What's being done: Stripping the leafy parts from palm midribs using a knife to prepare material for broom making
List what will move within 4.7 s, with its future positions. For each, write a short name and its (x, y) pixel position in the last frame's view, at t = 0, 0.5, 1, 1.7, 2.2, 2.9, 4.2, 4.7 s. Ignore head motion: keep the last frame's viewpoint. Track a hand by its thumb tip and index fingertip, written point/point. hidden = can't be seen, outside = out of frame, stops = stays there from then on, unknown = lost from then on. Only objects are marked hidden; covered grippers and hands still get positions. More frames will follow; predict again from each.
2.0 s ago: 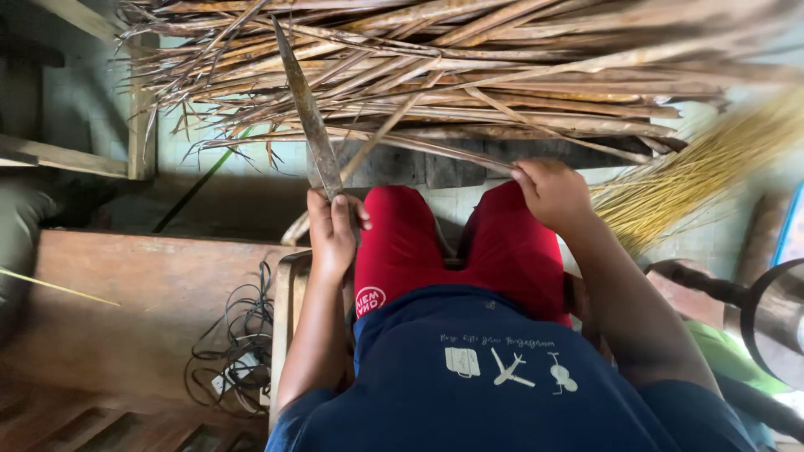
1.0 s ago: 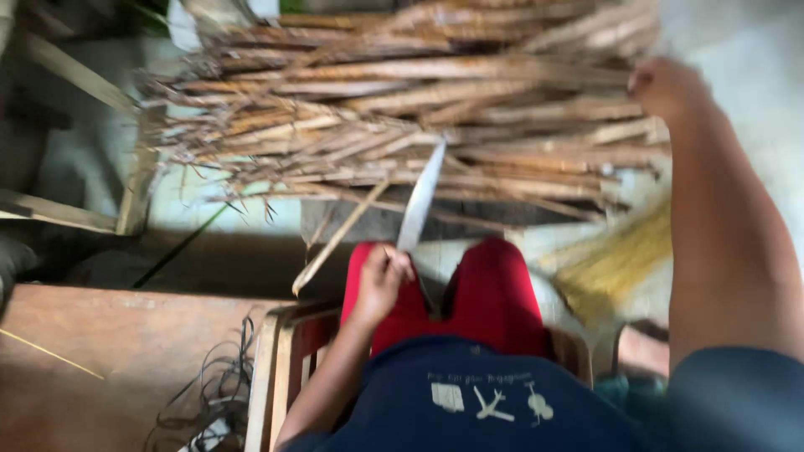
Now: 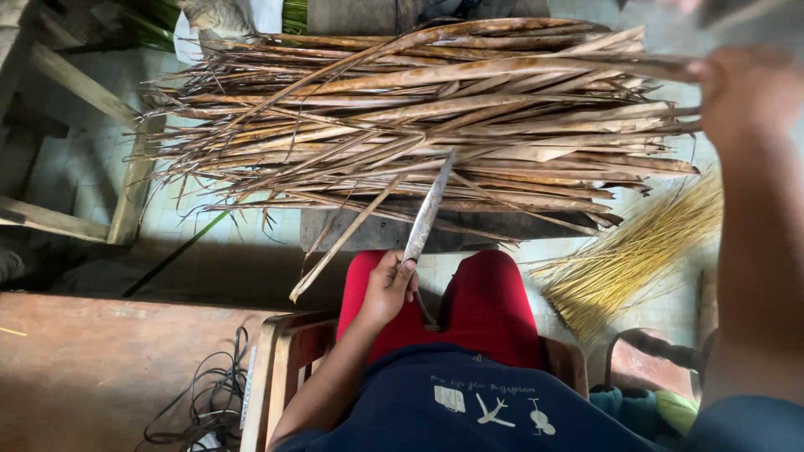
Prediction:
long-bladed knife: (427, 216) (428, 219) (448, 163) (360, 167) (485, 153) (505, 174) (482, 205) (492, 234)
dried palm leaflet with midrib: (496, 69) (460, 90) (410, 92) (536, 95) (521, 110) (592, 104) (244, 168) (346, 160)
left hand: (411, 262)/(411, 268) (412, 266)/(414, 270) (441, 220)/(451, 216) (375, 221)/(376, 222) (478, 204)/(487, 189) (476, 215)/(479, 212) (456, 238)/(464, 218) (469, 262)/(480, 237)
right hand: (702, 57)/(716, 64) (660, 128)/(673, 114) (528, 168)/(526, 176) (574, 126)/(564, 133) (527, 141)/(515, 154) (583, 148)/(579, 150) (478, 232)/(477, 227) (487, 238)/(476, 251)

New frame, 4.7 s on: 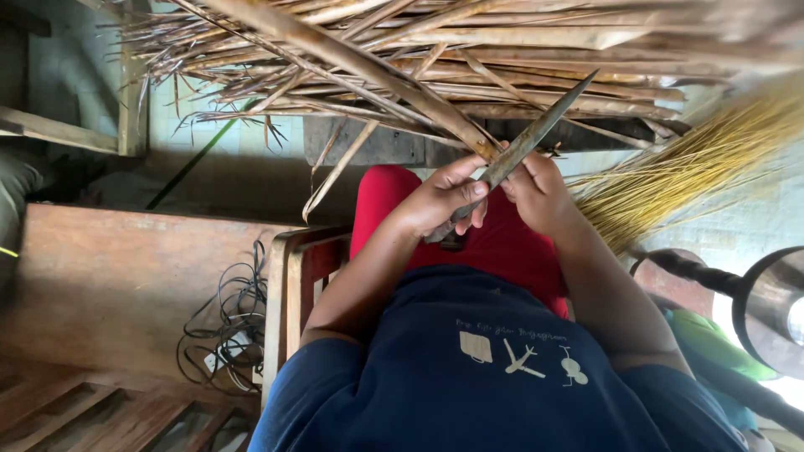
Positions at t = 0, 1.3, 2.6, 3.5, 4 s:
long-bladed knife: (518, 151) (530, 197) (524, 192) (490, 189) (504, 170)
dried palm leaflet with midrib: (339, 54) (300, 79) (452, 70) (524, 53) (485, 61)
left hand: (487, 186)/(503, 155) (485, 215)/(511, 188) (483, 217)/(499, 181) (451, 219)/(450, 183) (472, 204)/(458, 154)
right hand: (511, 156)/(497, 171) (521, 199)/(539, 221) (517, 204)/(513, 224) (577, 155)/(555, 186) (537, 176)/(537, 203)

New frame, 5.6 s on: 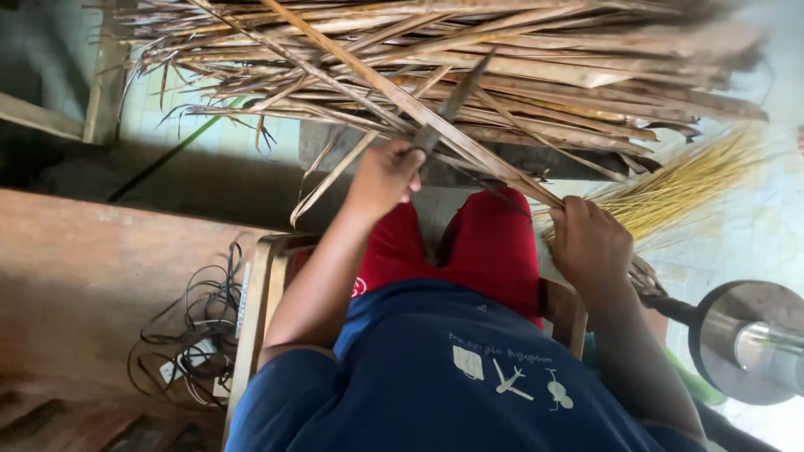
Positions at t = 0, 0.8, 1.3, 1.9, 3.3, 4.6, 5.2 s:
long-bladed knife: (446, 113) (78, 124) (401, 140) (281, 158) (535, 128) (358, 147) (358, 116)
dried palm leaflet with midrib: (408, 104) (488, 125) (548, 141) (257, 131) (780, 212) (399, 138) (351, 83)
left hand: (417, 156)/(422, 154) (108, 140)/(119, 142) (429, 193)/(410, 169) (314, 158)/(288, 159) (536, 179)/(515, 168) (381, 211)/(341, 151) (362, 175)/(344, 147)
right hand: (546, 220)/(566, 211) (750, 237)/(738, 234) (557, 202)/(547, 195) (493, 164)/(489, 158) (705, 260)/(703, 243) (397, 199)/(403, 193) (381, 214)/(379, 208)

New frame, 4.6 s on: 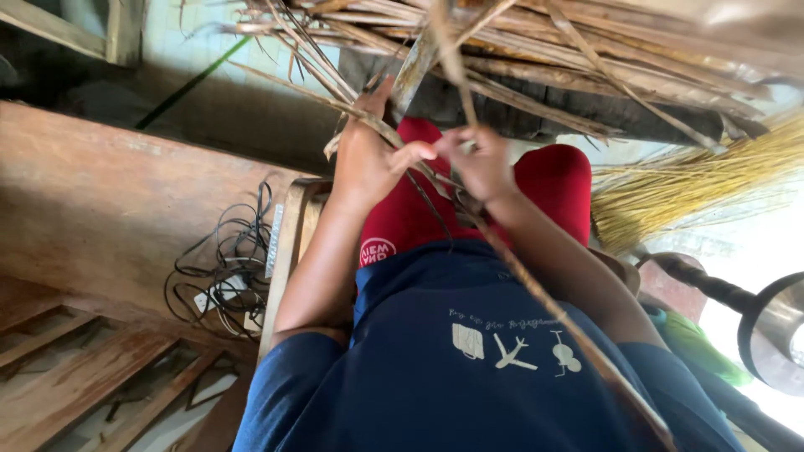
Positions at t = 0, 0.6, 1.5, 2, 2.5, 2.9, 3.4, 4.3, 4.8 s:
long-bladed knife: (410, 75) (411, 35) (442, 48) (395, 19) (437, 57) (532, 166) (532, 135) (565, 179) (567, 150)
dried palm leaflet with midrib: (455, 69) outside hidden hidden hidden outside outside (487, 29) outside
left hand: (430, 154)/(386, 79) (410, 110)/(388, 75) (407, 94)/(418, 58) (374, 69)/(381, 39) (422, 109)/(432, 103) (489, 192)/(521, 137) (491, 173)/(522, 118) (507, 191)/(553, 151) (524, 188)/(573, 146)
right hand: (441, 144)/(447, 137) (421, 160)/(418, 152) outside unknown

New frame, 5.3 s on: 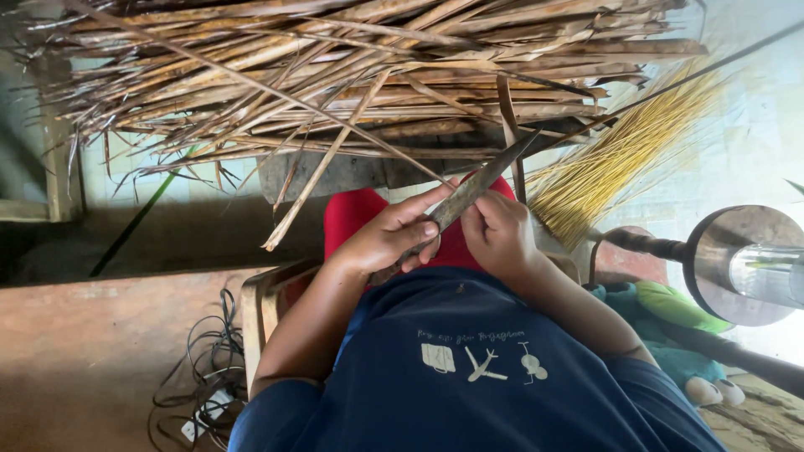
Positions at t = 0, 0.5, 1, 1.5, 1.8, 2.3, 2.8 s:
long-bladed knife: (462, 197) (472, 181) (445, 172) (406, 160) (395, 147) (422, 183) (404, 169)
dried palm leaflet with midrib: (283, 97) (350, 98) (338, 95) (309, 112) (325, 112) (310, 106) (301, 104)
left hand: (433, 228)/(453, 184) (443, 221)/(452, 177) (424, 211)/(430, 162) (397, 200)/(395, 159) (387, 190)/(380, 150) (405, 216)/(414, 177) (391, 206)/(394, 167)
right hand: (470, 204)/(465, 211) (476, 202)/(467, 200) (466, 198)/(457, 191) (465, 208)/(452, 206) (473, 217)/(460, 215) (460, 223)/(449, 223) (467, 234)/(454, 239)

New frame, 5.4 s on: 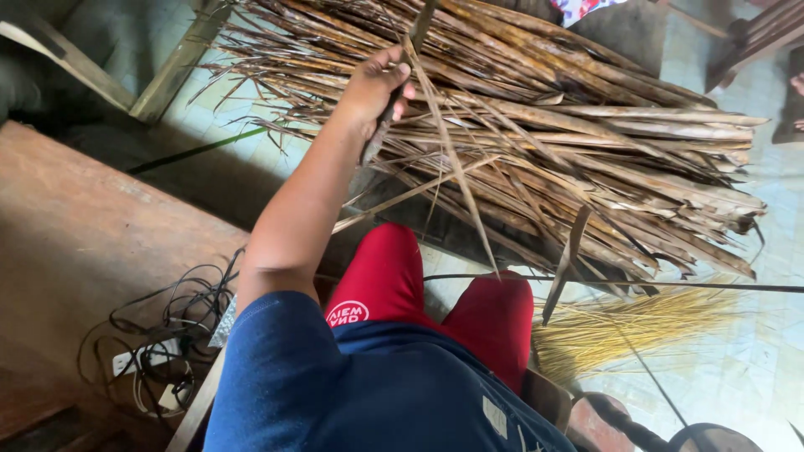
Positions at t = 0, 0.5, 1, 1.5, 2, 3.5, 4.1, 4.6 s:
long-bladed knife: (402, 65) (343, 25) (426, 129) (525, 252) (518, 235) (532, 279) (512, 251) (505, 233)
dried palm leaflet with midrib: hidden hidden hidden (523, 174) (478, 191) (490, 179) stops
left hand: (405, 67)/(415, 54) (323, 60)/(325, 19) unknown

